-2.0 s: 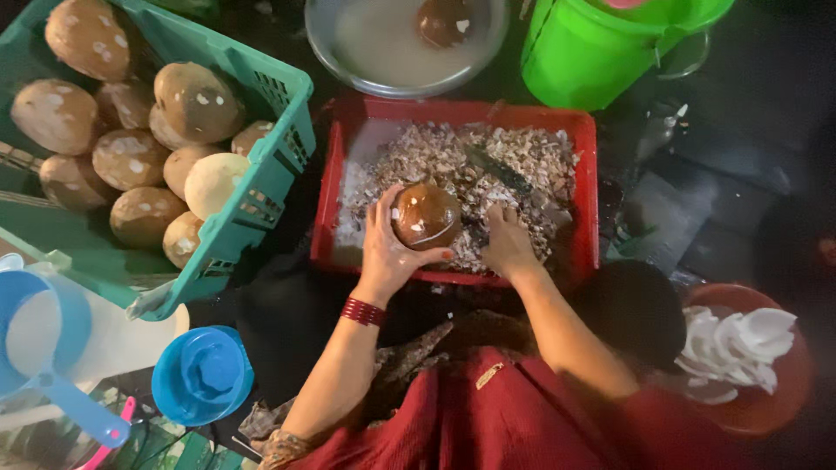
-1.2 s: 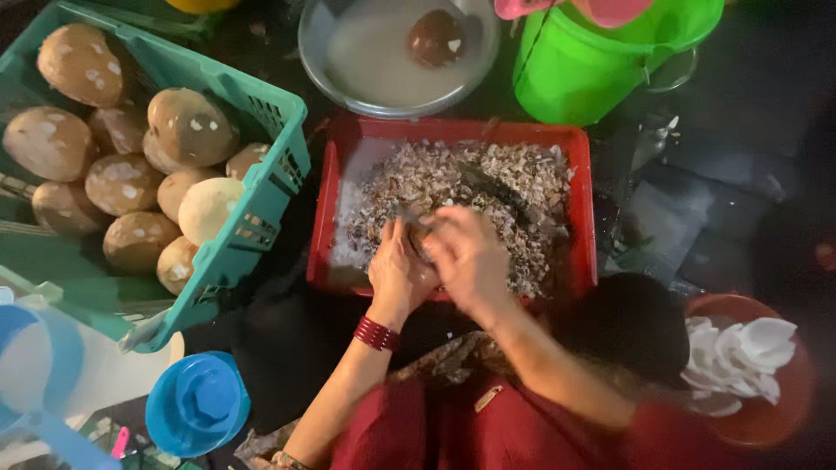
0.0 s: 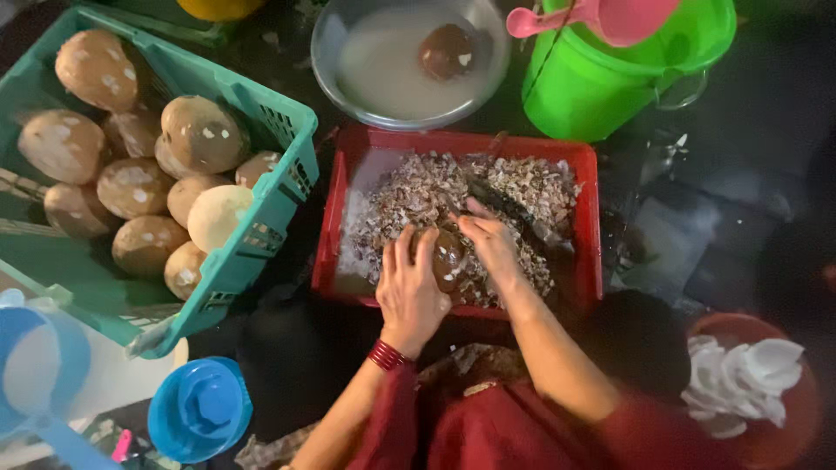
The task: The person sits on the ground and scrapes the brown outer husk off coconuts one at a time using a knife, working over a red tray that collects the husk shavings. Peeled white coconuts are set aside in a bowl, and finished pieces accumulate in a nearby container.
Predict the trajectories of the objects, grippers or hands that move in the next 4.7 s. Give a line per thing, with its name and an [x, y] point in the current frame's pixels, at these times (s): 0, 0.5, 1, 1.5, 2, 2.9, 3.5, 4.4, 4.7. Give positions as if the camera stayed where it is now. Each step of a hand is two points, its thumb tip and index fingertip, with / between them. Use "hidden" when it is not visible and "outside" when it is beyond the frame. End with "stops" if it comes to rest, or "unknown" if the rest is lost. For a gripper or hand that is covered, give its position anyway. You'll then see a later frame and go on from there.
small dark peeling knife: [460, 219] [456, 213] [410, 251] [459, 218] [458, 218] [460, 235] [409, 259] [455, 221] [461, 221]
left hand: [441, 277]/[427, 227] [451, 278]/[420, 222] [441, 265]/[425, 221] [455, 284]/[431, 220] [451, 284]/[422, 221] [439, 300]/[423, 225] [446, 275]/[425, 220] [450, 307]/[444, 229] [453, 285]/[428, 220]
right hand: [457, 227]/[448, 224] [451, 231]/[448, 218] [442, 244]/[443, 226] [462, 226]/[453, 223] [452, 231]/[446, 231] [464, 231]/[449, 227] [445, 250]/[443, 237] [460, 226]/[447, 227] [464, 232]/[457, 221]

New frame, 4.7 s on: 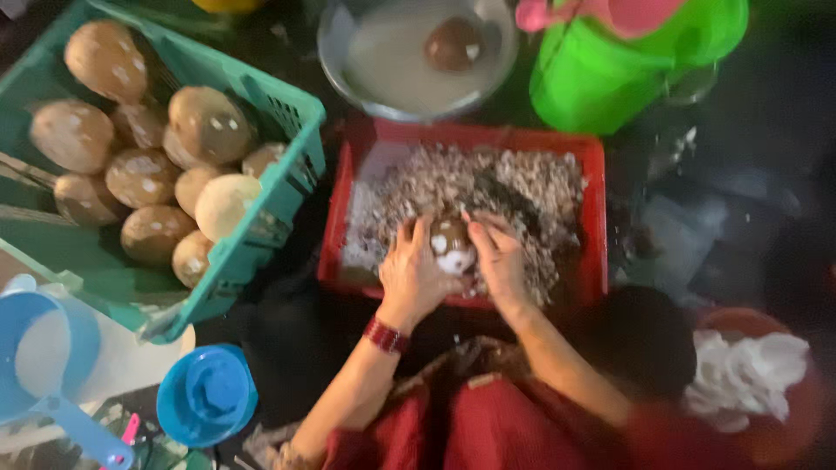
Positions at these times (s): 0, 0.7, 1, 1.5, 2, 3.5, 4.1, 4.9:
small dark peeling knife: [466, 214] [460, 216] [470, 206] [465, 221] [438, 229] [420, 235] [437, 226] [427, 245]
right hand: [469, 225]/[462, 214] [454, 231]/[453, 224] [461, 218]/[459, 217] [472, 215]/[459, 218] [453, 232]/[452, 223] stops

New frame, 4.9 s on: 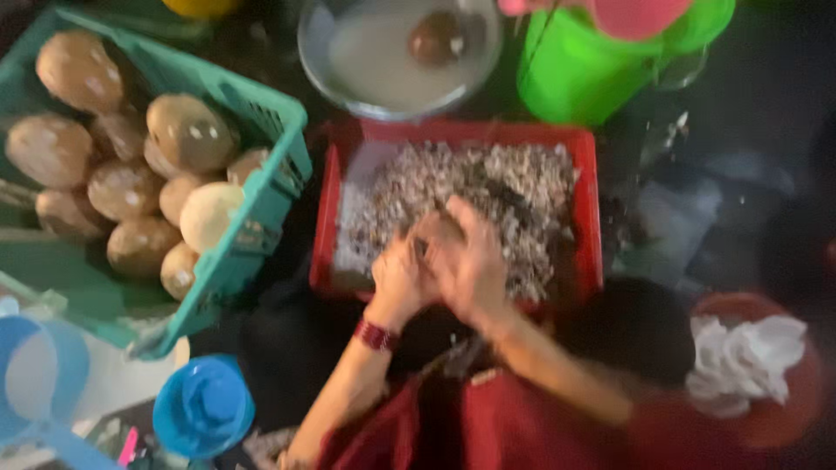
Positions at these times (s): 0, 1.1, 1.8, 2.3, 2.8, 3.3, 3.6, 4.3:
small dark peeling knife: [421, 244] [448, 212] [443, 210] [449, 205] [444, 198] [439, 191] [445, 206] hidden
left hand: [460, 275]/[430, 209] [451, 273]/[425, 211] [454, 277]/[424, 221] [453, 277]/[423, 218] [441, 272]/[438, 211] [454, 270]/[420, 213] [451, 260]/[424, 215] [458, 271]/[436, 211]
right hand: [444, 229]/[442, 213] [442, 230]/[437, 216] [445, 226]/[443, 221] [439, 225]/[435, 219] [454, 215]/[443, 219] [449, 218]/[439, 226] [440, 223]/[437, 233] [453, 215]/[445, 213]

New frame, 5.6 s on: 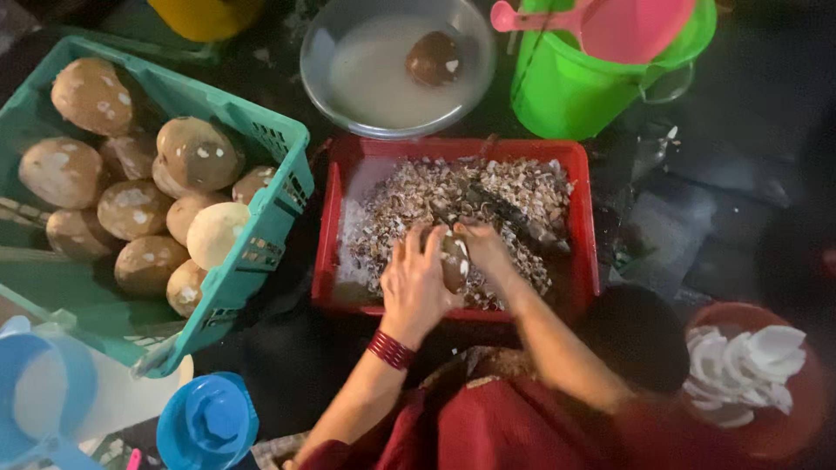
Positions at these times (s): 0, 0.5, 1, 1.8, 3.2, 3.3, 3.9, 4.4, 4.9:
round brown-skinned coconut: [443, 260] [429, 258] [446, 260] [437, 254] [434, 253] [444, 263] [431, 253] [440, 256] [423, 259]
small dark peeling knife: [453, 227] [425, 255] [445, 207] hidden [443, 218] [476, 227] [435, 226] [458, 223] hidden
left hand: [452, 287]/[437, 226] [458, 279]/[430, 220] [458, 286]/[435, 229] [436, 282]/[426, 219] [453, 277]/[427, 235] [454, 290]/[429, 229] [450, 270]/[428, 219] [453, 279]/[426, 230] [424, 293]/[413, 226]
right hand: [454, 232]/[442, 231] [445, 255]/[442, 242] [451, 236]/[445, 233] [465, 231]/[452, 226] [451, 243]/[449, 235] [458, 239]/[452, 239] [446, 242]/[446, 232] [450, 239]/[446, 230] [439, 225]/[424, 221]

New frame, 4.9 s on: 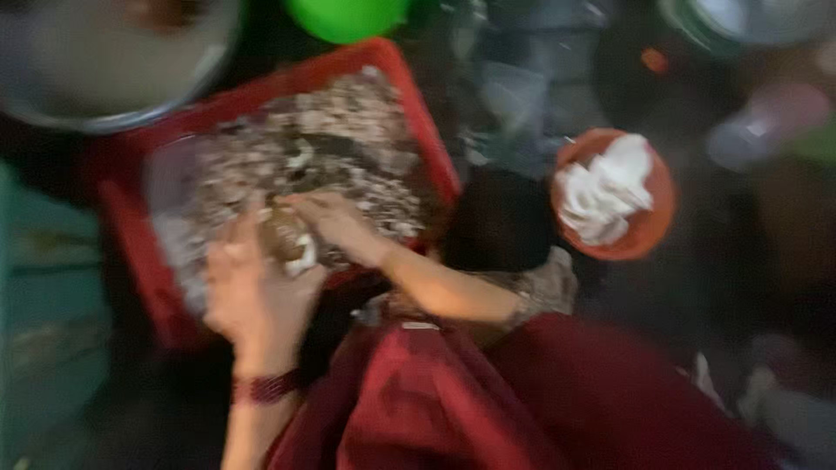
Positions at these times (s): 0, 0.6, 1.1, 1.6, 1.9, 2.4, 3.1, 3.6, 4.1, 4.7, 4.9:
round brown-skinned coconut: [282, 240] [290, 236] [301, 224] [294, 231] [306, 232] [300, 225] [299, 215] [318, 226] [307, 221] stops
small dark peeling knife: hidden hidden hidden [303, 189] [306, 176] [266, 224] [307, 175] [336, 187] [281, 217] [308, 174] [309, 171]
left hand: [305, 271]/[248, 212] [330, 248]/[254, 205] [342, 250]/[261, 205] [336, 252]/[257, 204] [335, 248]/[269, 202] [315, 234]/[264, 199] [338, 236]/[265, 192] [345, 243]/[287, 202] [341, 232]/[283, 194] [336, 240]/[283, 192] [339, 241]/[284, 197]
right hand: [279, 196]/[266, 197] [298, 213]/[290, 200] [317, 192]/[310, 196] [314, 190]/[306, 183] [303, 203]/[296, 195] [298, 222]/[287, 202] [316, 183]/[304, 183] [327, 188]/[320, 189] [311, 206]/[312, 199] [316, 200]/[313, 195] [311, 189]/[308, 186]

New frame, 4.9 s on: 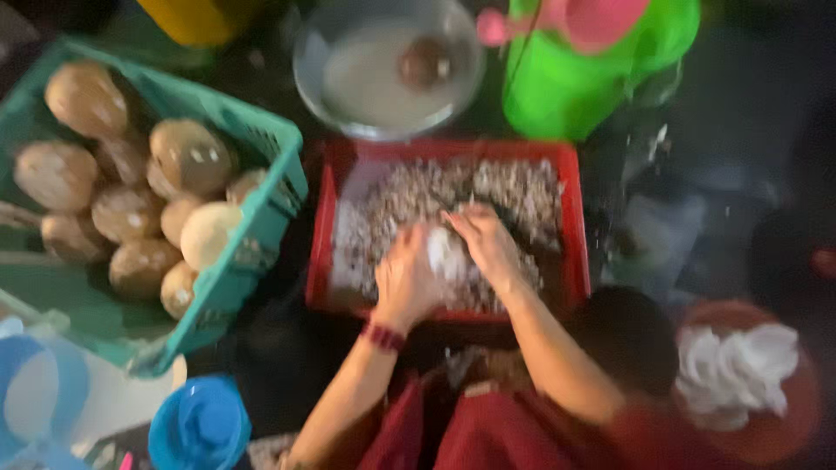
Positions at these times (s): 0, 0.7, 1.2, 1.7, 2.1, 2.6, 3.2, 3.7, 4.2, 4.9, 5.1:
small dark peeling knife: [457, 219] [464, 214] [469, 210] [413, 238] [461, 233] [459, 227] [457, 219] [438, 210] [467, 225] [453, 224] [453, 230]
left hand: [454, 284]/[431, 230] [453, 280]/[425, 220] [448, 291]/[440, 233] [454, 270]/[431, 221] [444, 286]/[416, 218] [450, 273]/[428, 225] [462, 294]/[436, 226] [444, 283]/[432, 234] [448, 294]/[418, 224] [446, 304]/[433, 226] [450, 295]/[422, 225]
right hand: [452, 233]/[447, 230] [444, 234]/[442, 223] [463, 222]/[454, 221] [449, 233]/[451, 226] [462, 226]/[449, 225] [452, 232]/[449, 228] [447, 234]/[450, 222] [456, 233]/[461, 226] [469, 227]/[457, 224] [457, 233]/[446, 227] [452, 240]/[443, 234]

